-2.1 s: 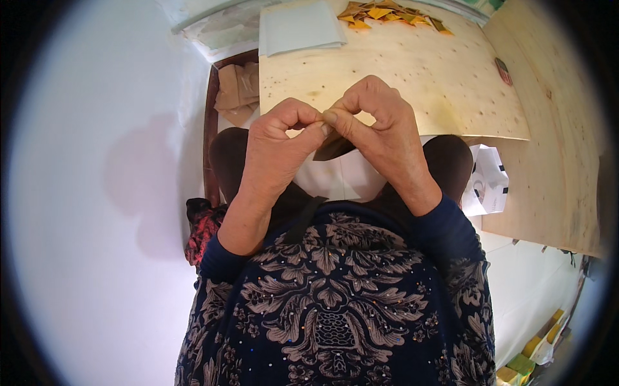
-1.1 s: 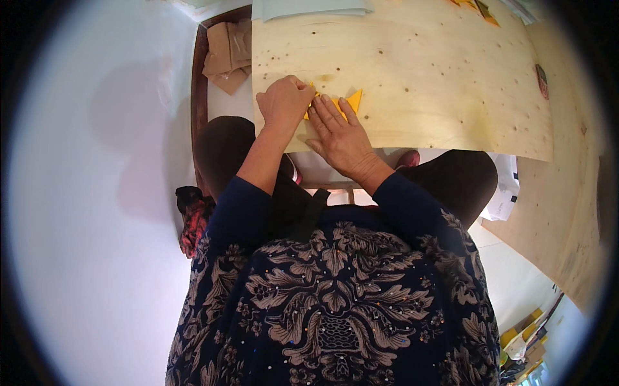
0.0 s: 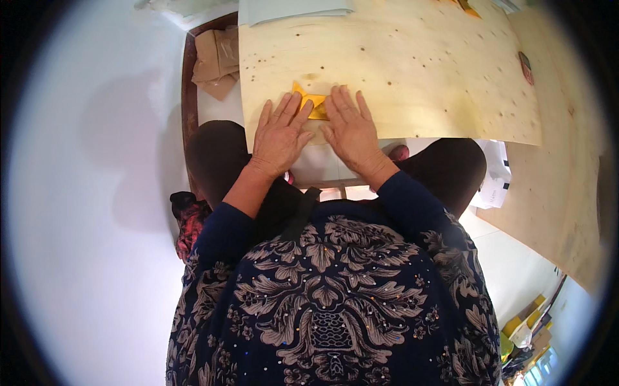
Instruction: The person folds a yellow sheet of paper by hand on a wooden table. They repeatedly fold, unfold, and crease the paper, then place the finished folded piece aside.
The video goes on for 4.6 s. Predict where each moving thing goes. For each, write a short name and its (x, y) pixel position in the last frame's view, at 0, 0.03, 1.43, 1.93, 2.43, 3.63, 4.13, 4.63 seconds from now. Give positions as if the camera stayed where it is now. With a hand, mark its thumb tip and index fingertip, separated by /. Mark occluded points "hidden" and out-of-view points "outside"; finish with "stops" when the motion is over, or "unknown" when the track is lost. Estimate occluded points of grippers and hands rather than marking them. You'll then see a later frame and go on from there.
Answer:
folded gold paper ingot: (316, 106) (319, 106) (372, 167) (386, 194) (367, 255) (349, 233) (345, 125) (325, 112)
left hand: (312, 132)/(308, 102) (313, 134)/(310, 103) (343, 167)/(354, 140) (320, 185)/(330, 162) (346, 231)/(346, 221) (348, 208)/(342, 204) (305, 96)/(304, 100) (286, 96)/(283, 97)
right hand: (323, 127)/(328, 97) (326, 127)/(332, 98) (395, 186)/(397, 149) (399, 204)/(402, 166) (367, 246)/(364, 233) (351, 253)/(358, 216) (370, 111)/(371, 89) (290, 140)/(289, 114)

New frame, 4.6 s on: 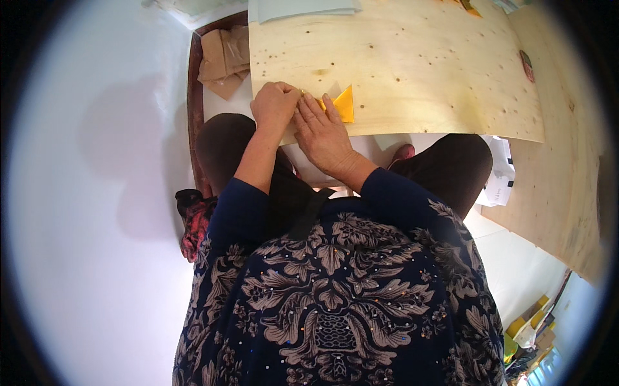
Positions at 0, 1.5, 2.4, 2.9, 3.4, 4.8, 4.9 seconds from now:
folded gold paper ingot: (335, 108) (324, 106) (365, 93) (372, 98) (379, 96) (373, 108) (360, 118)
left hand: (295, 92)/(292, 94) (322, 131)/(318, 102) (356, 96)/(351, 94) (362, 98)/(353, 95) (348, 75)/(364, 91) (358, 58)/(356, 58) (314, 52)/(312, 45)
right hand: (300, 135)/(299, 109) (328, 137)/(330, 105) (392, 108)/(383, 114) (430, 105)/(392, 112) (414, 133)/(420, 113) (419, 124)/(399, 125) (403, 118)/(391, 124)

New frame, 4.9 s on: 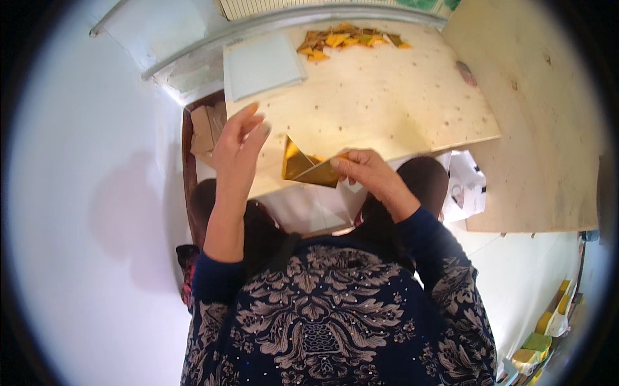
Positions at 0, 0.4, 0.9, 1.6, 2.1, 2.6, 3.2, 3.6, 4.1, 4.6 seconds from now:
folded gold paper ingot: (309, 168) (323, 72) (325, 43) stops
left hand: (260, 126)/(261, 121) (237, 169)/(240, 167) (183, 112)/(173, 98) unknown
right hand: (335, 159)/(332, 166) (336, 68)/(336, 77) (348, 68)/(346, 64) unknown

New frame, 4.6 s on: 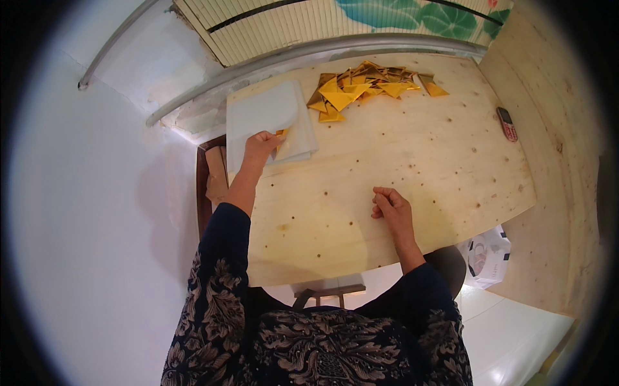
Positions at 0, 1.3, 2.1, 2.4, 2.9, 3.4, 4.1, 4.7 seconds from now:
gold foil sheet with white back: (265, 118) (307, 237) (298, 236) (291, 244) (299, 260) (310, 258) (315, 312) (325, 368)
left hand: (282, 138)/(277, 143) (292, 173)/(287, 148) (308, 273)/(309, 249) (270, 256)/(272, 241) (267, 267)/(265, 261) (275, 247)/(270, 243) (313, 306)/(307, 278) (329, 343)/(321, 329)
right hand: (378, 195)/(374, 190) (347, 275)/(336, 246) (345, 252)/(339, 238) (348, 263)/(339, 253) (344, 273)/(346, 263) (368, 259)/(362, 257) (342, 310)/(348, 304) (341, 345)/(351, 341)

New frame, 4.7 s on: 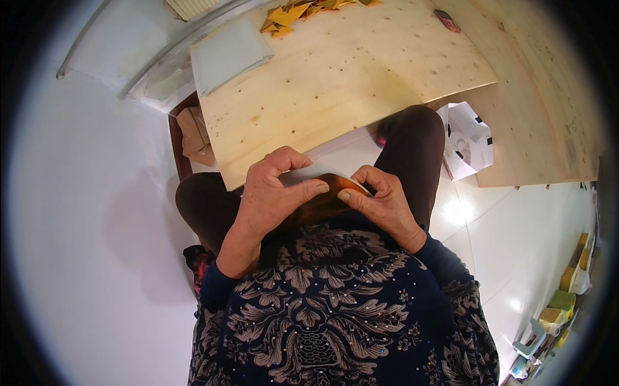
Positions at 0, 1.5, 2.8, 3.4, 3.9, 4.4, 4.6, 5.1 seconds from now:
gold foil sheet with white back: (322, 191) (327, 204) (324, 205) (326, 209) stops
left hand: (323, 188)/(309, 173) (327, 189)/(319, 186) stops
right hand: (338, 195)/(350, 194) (335, 202)/(339, 189) (334, 204)/(339, 195) stops

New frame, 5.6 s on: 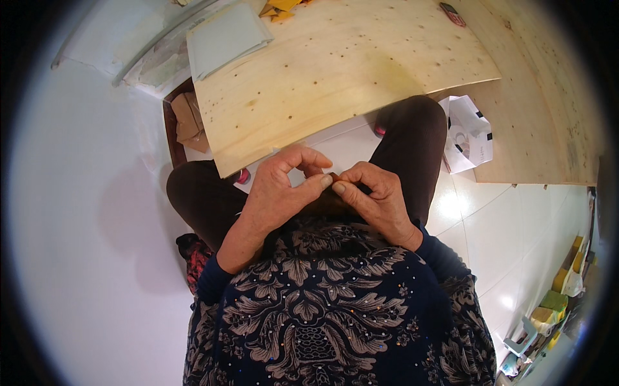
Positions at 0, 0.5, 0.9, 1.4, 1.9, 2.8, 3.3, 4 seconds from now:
gold foil sheet with white back: (326, 202) (319, 170) (332, 137) (317, 140) (318, 145) (313, 144) (339, 162) (349, 166)
left hand: (325, 179)/(322, 175) (320, 137)/(317, 136) (320, 100)/(316, 100) (294, 100)/(289, 97) (287, 107)/(283, 102) (290, 106)/(288, 105) (337, 135)/(331, 133) (346, 142)/(340, 137)
right hand: (334, 189)/(339, 185) (348, 175)/(355, 165) (365, 134)/(368, 129) (366, 140)/(370, 136) (373, 137)/(371, 126) (382, 130)/(386, 117) (348, 142)/(350, 123) (362, 146)/(366, 133)

